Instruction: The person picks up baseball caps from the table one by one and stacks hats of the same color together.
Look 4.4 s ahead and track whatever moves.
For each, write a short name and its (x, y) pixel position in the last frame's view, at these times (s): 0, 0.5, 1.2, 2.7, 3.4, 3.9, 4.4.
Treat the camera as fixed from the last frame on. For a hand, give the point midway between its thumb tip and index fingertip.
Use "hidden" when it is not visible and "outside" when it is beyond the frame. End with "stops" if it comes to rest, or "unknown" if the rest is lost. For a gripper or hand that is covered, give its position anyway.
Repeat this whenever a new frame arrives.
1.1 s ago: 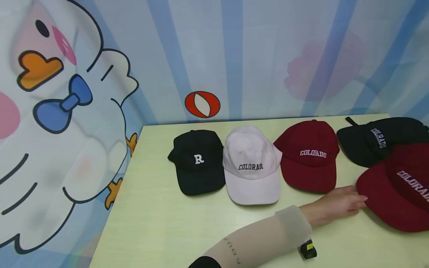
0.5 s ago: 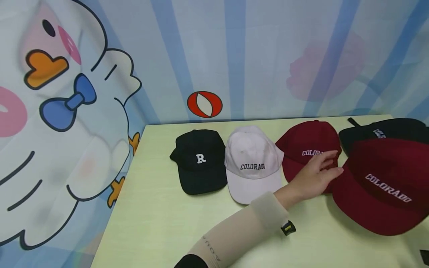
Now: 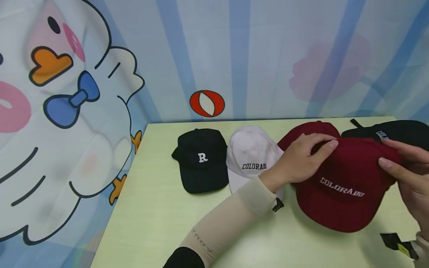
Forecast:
dark red Colorado baseball cap: (347, 181) (322, 177) (328, 171) (318, 162) (318, 162) (314, 162) (314, 162)
left hand: (326, 141) (301, 141) (311, 136) (302, 146) (306, 144) (345, 147) (356, 159)
right hand: (366, 149) (337, 141) (342, 134) (329, 141) (334, 145) (371, 150) (412, 154)

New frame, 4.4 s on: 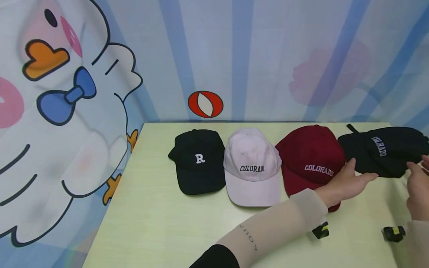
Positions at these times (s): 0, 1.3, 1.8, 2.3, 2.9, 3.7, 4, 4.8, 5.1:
black Colorado baseball cap: (385, 150) (388, 144) hidden hidden (295, 166) (232, 172) (212, 176) (194, 172) (196, 173)
left hand: (352, 163) (356, 164) (342, 146) (298, 126) (273, 135) (207, 147) (190, 147) (177, 146) (176, 150)
right hand: (406, 160) (400, 144) unknown

